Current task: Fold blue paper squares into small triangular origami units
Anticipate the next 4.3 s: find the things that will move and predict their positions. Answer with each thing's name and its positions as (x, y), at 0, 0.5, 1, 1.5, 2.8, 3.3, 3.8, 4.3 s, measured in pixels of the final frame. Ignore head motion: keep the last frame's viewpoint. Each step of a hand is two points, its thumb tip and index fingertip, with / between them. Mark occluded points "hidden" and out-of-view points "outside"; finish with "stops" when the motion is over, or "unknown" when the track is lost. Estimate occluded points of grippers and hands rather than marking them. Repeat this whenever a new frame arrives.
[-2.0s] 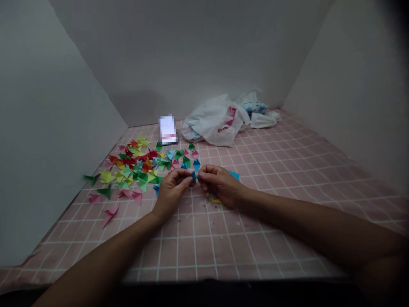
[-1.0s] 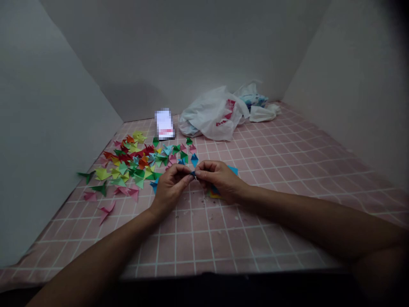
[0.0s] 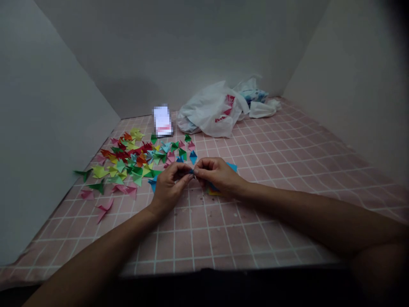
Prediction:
right hand: (190, 172)/(197, 175) (194, 164)/(201, 170) stops

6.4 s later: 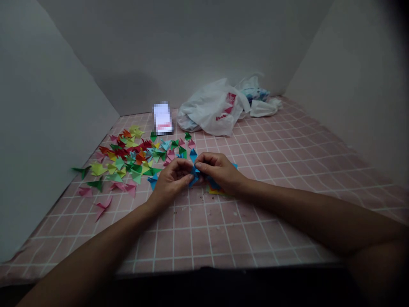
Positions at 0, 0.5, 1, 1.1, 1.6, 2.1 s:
left hand: (196, 177)/(191, 168) (195, 178)/(196, 175) (186, 174)/(187, 175) (186, 176)/(188, 177) (189, 178)/(190, 177) (189, 178)/(190, 180)
right hand: (194, 166)/(197, 169) (194, 166)/(198, 168) (196, 166)/(199, 171) (195, 170)/(196, 175) (198, 175)/(195, 178) (196, 176)/(198, 179)

